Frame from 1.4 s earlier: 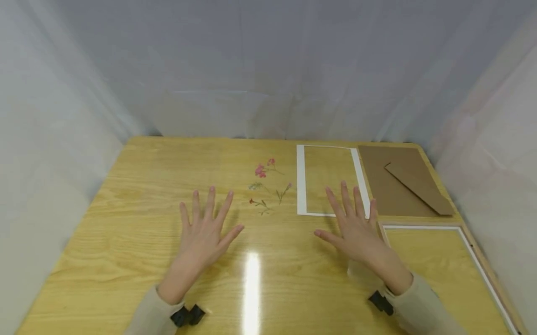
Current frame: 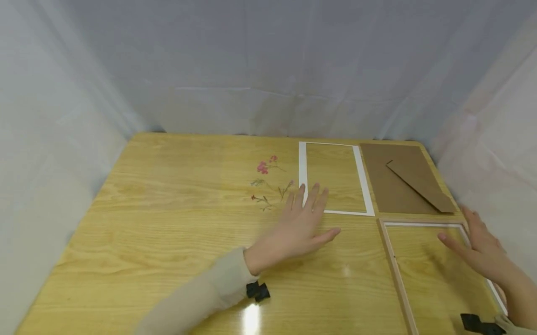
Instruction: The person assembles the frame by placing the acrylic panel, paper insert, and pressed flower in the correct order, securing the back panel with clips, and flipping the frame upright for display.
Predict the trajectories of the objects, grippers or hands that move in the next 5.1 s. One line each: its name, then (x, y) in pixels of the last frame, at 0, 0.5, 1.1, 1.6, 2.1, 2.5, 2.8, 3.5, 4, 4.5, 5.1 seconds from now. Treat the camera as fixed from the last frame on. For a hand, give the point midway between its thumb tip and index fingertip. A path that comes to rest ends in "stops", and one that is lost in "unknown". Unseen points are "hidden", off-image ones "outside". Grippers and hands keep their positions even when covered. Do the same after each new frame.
wooden picture frame: (445, 277) (445, 277) (445, 277) (444, 278) (434, 279) (418, 279) (401, 277) (365, 274) (332, 274) (305, 272) (297, 272)

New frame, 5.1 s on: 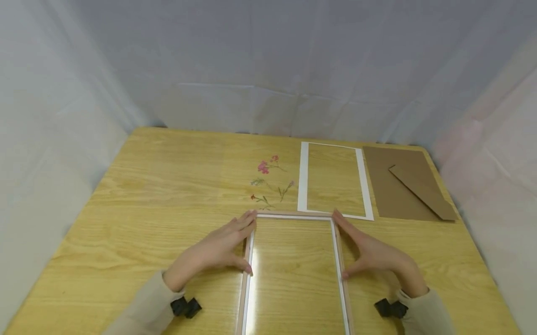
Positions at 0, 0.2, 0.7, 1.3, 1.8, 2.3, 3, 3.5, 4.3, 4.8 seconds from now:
left hand: (248, 242) (248, 242) (249, 242) (249, 242) (249, 242) (231, 213) (171, 165) (161, 172) (159, 172) (153, 180)

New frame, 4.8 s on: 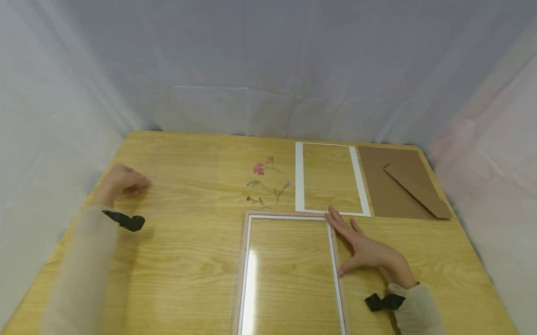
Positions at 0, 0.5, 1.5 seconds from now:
clear acrylic sheet: (178, 168) (174, 168) (206, 176)
left hand: (147, 182) (138, 171) (164, 173)

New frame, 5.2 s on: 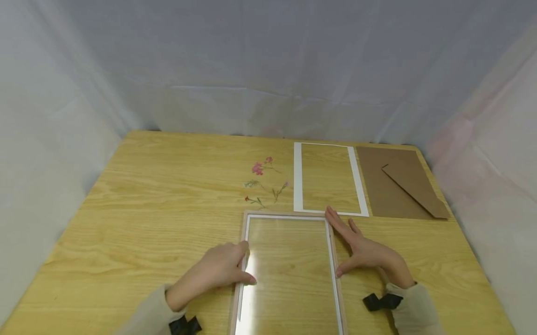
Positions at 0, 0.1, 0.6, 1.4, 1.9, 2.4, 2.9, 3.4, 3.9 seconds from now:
left hand: (245, 270) (245, 269) (248, 252) (253, 283) (252, 291) (253, 291) (256, 275) (263, 224) (289, 178)

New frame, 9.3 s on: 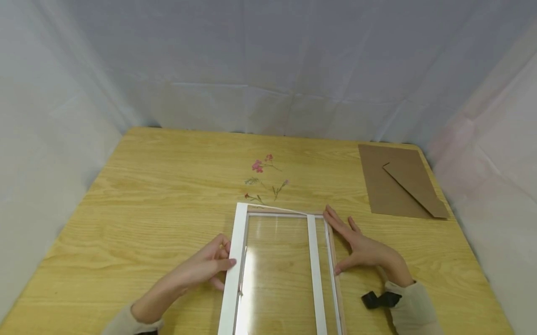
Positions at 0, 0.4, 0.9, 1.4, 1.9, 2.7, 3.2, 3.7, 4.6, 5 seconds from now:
white paper mat border: (275, 272) (274, 273) (275, 273) (273, 263) (281, 270) (286, 268) (288, 269) stops
left hand: (229, 254) (229, 255) (230, 256) (229, 248) (236, 252) (241, 251) (244, 252) (242, 254) (244, 258) (247, 259)

